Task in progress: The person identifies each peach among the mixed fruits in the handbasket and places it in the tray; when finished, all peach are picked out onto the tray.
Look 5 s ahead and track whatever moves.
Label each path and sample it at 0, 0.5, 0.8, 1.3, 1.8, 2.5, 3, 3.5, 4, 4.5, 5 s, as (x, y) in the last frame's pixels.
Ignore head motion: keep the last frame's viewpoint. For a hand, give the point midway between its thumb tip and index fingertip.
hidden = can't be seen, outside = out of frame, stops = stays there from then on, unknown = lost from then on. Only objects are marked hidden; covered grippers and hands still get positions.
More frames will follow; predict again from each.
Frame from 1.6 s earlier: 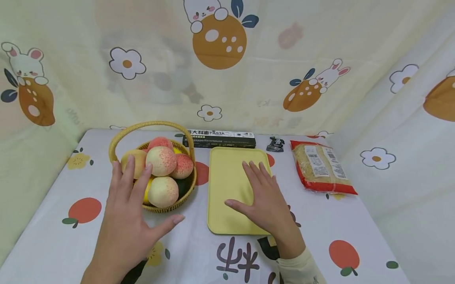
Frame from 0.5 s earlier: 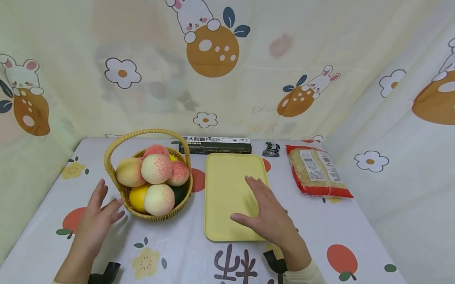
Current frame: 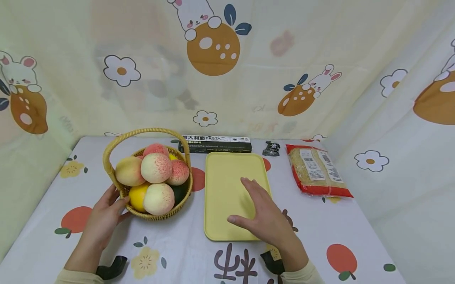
cream and pink speckled peach: (156, 168) (156, 168) (156, 168) (156, 168) (156, 168) (156, 168) (156, 169) (155, 169) (156, 168) (171, 172) (186, 174)
right hand: (242, 195) (234, 197) (231, 197) (224, 188) (194, 184) (167, 164) (157, 170) (159, 167) (161, 166) (176, 169) (191, 171)

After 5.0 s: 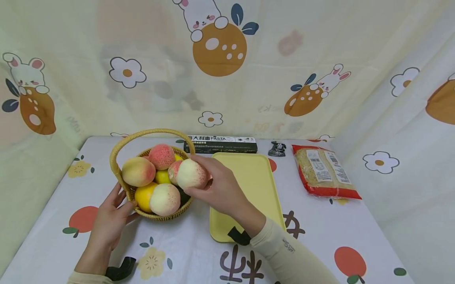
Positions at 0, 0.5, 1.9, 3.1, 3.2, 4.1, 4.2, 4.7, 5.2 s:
cream and pink speckled peach: (192, 175) (210, 177) (232, 166) (222, 166) (221, 165) (220, 161) stops
right hand: (197, 173) (215, 174) (237, 162) (232, 164) (232, 164) (237, 166) (237, 168) (232, 171) (213, 179)

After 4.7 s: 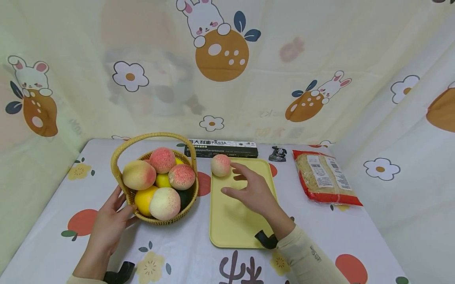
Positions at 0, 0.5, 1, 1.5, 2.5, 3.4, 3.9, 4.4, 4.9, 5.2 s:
pale cream peach with pink blush: (165, 204) (165, 204) (165, 204) (165, 204) (163, 204) (160, 205) (159, 204) (175, 199) (200, 197) (214, 194)
right hand: (233, 175) (214, 183) (192, 187) (179, 191) (162, 203) (160, 205) (157, 203) (174, 199) (198, 196) (213, 191)

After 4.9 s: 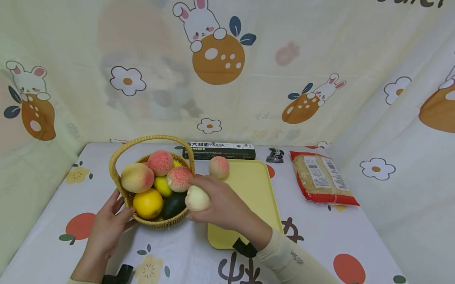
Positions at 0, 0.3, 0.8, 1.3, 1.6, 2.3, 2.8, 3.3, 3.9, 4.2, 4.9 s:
pale cream peach with pink blush: (198, 199) (212, 196) (233, 190) (246, 183) (247, 178) (245, 175) (245, 177) (246, 178) stops
right hand: (196, 198) (211, 193) (232, 187) (246, 178) (248, 174) (246, 171) (245, 173) (247, 174) (253, 173) (254, 174) (231, 182)

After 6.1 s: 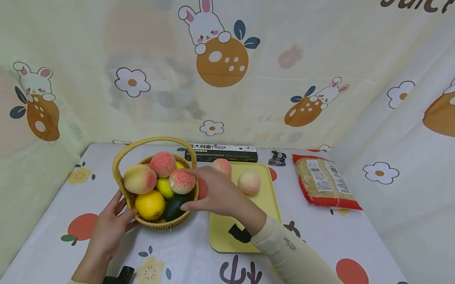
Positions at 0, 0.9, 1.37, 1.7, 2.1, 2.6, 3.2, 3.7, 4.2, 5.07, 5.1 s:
pink speckled peach with cream underside: (182, 181) (182, 181) (178, 185) (177, 185) (176, 185) (176, 185) (176, 187) (178, 190) (191, 188) (250, 179) (252, 180)
right hand: (192, 187) (179, 186) (177, 188) (177, 188) (176, 189) (176, 189) (177, 189) (178, 191) (192, 190) (249, 178) (251, 179)

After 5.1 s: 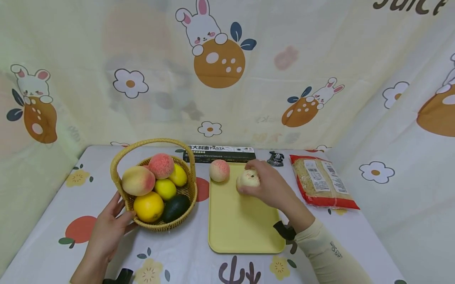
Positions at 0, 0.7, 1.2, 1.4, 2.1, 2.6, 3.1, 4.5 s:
pink speckled peach with cream underside: (250, 180) (259, 193) (262, 201) (262, 201) (261, 203) (252, 203) (224, 189) (224, 189)
right hand: (249, 179) (258, 191) (261, 198) (260, 200) (260, 202) (261, 196) (262, 194) (236, 184)

